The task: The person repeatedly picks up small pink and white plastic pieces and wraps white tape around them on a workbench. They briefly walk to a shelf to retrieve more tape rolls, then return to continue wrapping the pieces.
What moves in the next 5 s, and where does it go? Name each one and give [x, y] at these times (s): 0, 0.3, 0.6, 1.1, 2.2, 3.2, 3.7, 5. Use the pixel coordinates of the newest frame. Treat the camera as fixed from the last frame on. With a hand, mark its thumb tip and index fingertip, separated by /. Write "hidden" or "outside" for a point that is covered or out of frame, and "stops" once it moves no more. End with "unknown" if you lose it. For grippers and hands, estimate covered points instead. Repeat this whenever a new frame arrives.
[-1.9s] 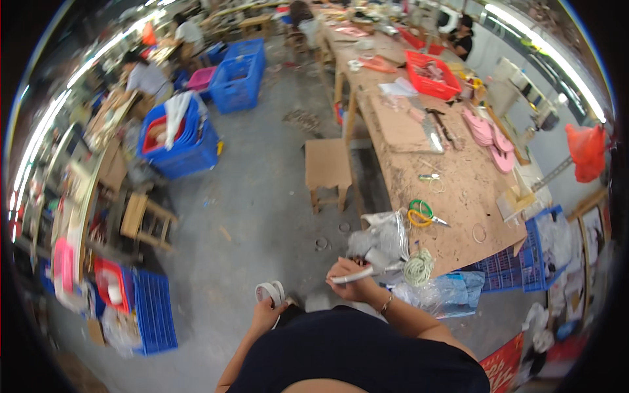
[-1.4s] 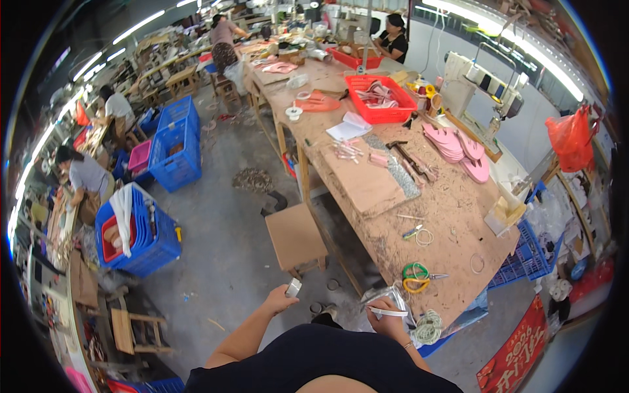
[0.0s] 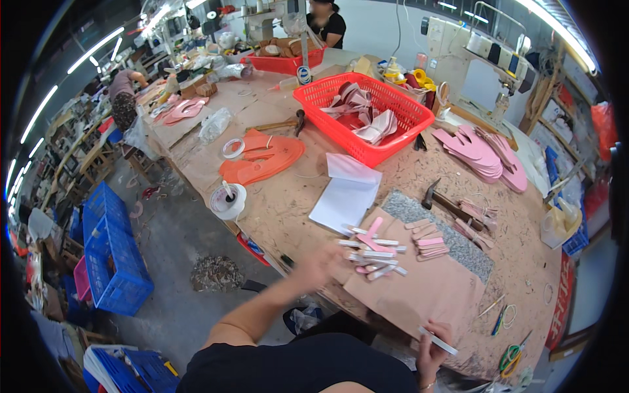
thin white tape roll: [438, 341] [388, 357] [385, 366] [432, 359] [458, 359] [431, 335] [451, 351] [410, 372]
small pink strip: hidden hidden hidden hidden [417, 306] [399, 310] [413, 321] [370, 242]
left hand: [333, 263]/[335, 250] [365, 330]/[372, 326] [369, 337]/[375, 336] [414, 335]/[417, 334] [410, 293]/[414, 288] [387, 335]/[402, 314] [384, 338]/[402, 314] [384, 266]/[384, 265]
right hand: [419, 333]/[426, 329] [364, 337]/[368, 330] [361, 348]/[366, 342] [413, 356]/[422, 342] [448, 335]/[447, 342] [409, 312]/[414, 319] [434, 329]/[438, 334] [394, 348]/[395, 348]

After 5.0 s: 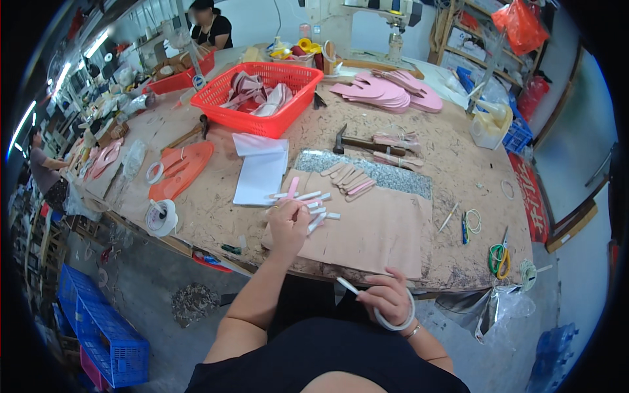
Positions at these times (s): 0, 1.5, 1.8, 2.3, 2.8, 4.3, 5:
thin white tape roll: [394, 308] [411, 245] [409, 239] [407, 248] [425, 246] [415, 267] [394, 271]
small pink strip: hidden [361, 249] [363, 249] [364, 249] [375, 245] hidden hidden
left hand: [320, 218]/[320, 216] [351, 271]/[356, 259] [352, 271]/[357, 257] [363, 277]/[363, 250] [364, 277]/[361, 248] [349, 266]/[348, 252] [352, 276]/[357, 257]
right hand: [366, 290]/[364, 289] [372, 244]/[380, 246] [373, 242]/[381, 243] [372, 243]/[381, 243] [394, 240]/[401, 240] [382, 252]/[388, 254] [365, 256]/[372, 257]

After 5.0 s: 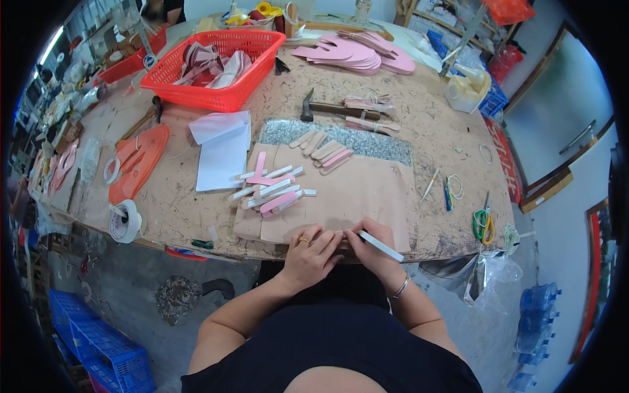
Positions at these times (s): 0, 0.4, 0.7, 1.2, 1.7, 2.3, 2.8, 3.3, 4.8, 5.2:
thin white tape roll: [380, 246] [408, 238] [406, 228] [406, 242] [399, 244] [415, 232] [389, 233] [385, 250] [392, 259] [403, 245]
small pink strip: [340, 234] [351, 231] [354, 231] [351, 227] [267, 179] hidden hidden hidden hidden hidden
small pink strip: hidden hidden hidden hidden hidden [352, 224] [339, 238] [341, 238] [339, 228] [271, 172]
left hand: [336, 255]/[339, 235] [336, 253]/[338, 235] [335, 253]/[338, 235] [355, 233]/[358, 230] [295, 172]/[297, 164] [333, 229]/[339, 219] [330, 256]/[337, 242] [339, 258]/[342, 237] [337, 227]/[342, 226] [293, 173]/[298, 164]
right hand: [348, 233]/[355, 232] [370, 227]/[379, 218] [376, 225]/[384, 226] [371, 235]/[381, 233] [371, 222]/[378, 222] [382, 216]/[385, 219] [351, 232]/[359, 235] [352, 239]/[360, 232] [362, 241]/[365, 241] [379, 225]/[386, 220]

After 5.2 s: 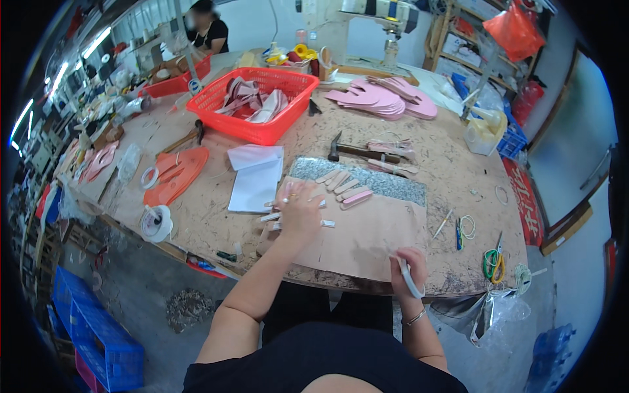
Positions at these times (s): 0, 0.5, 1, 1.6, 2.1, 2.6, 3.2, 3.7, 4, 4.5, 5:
thin white tape roll: [411, 278] [422, 272] [403, 260] [396, 265] [419, 262] [412, 272] [398, 313] [405, 270] [390, 262] stops
small pink strip: hidden [370, 199] [355, 261] [355, 262] [367, 260] [364, 259] hidden hidden hidden hidden hidden
small pink strip: hidden hidden hidden hidden hidden hidden [346, 242] [350, 262] stops
left hand: [317, 204]/[322, 197] [359, 211]/[358, 207] [346, 279]/[346, 270] [353, 288]/[353, 264] [351, 287]/[353, 264] [353, 278]/[353, 258] [352, 248]/[354, 250] [336, 267]/[335, 256] [339, 276]/[340, 266] stops
right hand: [390, 258]/[396, 253] [400, 251]/[413, 246] [368, 257]/[378, 244] [364, 259]/[371, 247] [389, 254]/[398, 254] [383, 256]/[393, 256] [371, 294]/[369, 299] [370, 260]/[377, 261] [354, 257]/[363, 259] stops

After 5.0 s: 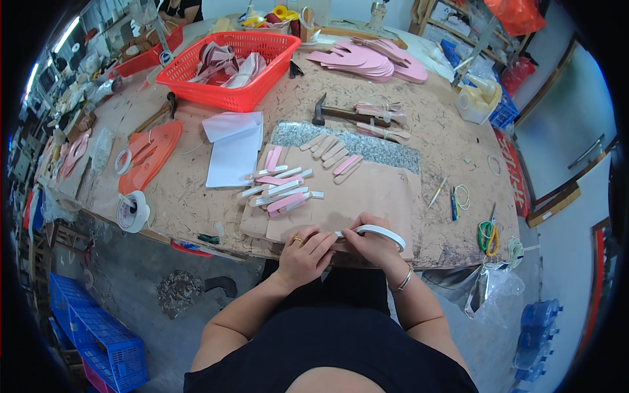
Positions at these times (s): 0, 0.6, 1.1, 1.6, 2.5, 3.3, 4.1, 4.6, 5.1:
thin white tape roll: [380, 236] [379, 239] [410, 232] [400, 244] [515, 351] [492, 338] [393, 239] [392, 238] [408, 250]
small pink strip: [336, 235] [337, 237] [353, 232] [346, 234] hidden [273, 194] stops
left hand: [330, 252]/[333, 238] [330, 254]/[336, 237] [334, 254]/[336, 235] [341, 245]/[340, 228] [331, 186]/[333, 174] [346, 164]/[346, 162] [333, 242]/[337, 235] [340, 254]/[341, 236] [344, 257]/[347, 234]
right hand: [343, 231]/[352, 231] [345, 234]/[352, 233] [374, 228]/[382, 213] [369, 227]/[377, 219] outside outside/[452, 384] [359, 228]/[364, 207] [358, 228]/[363, 208] [381, 223]/[395, 203]

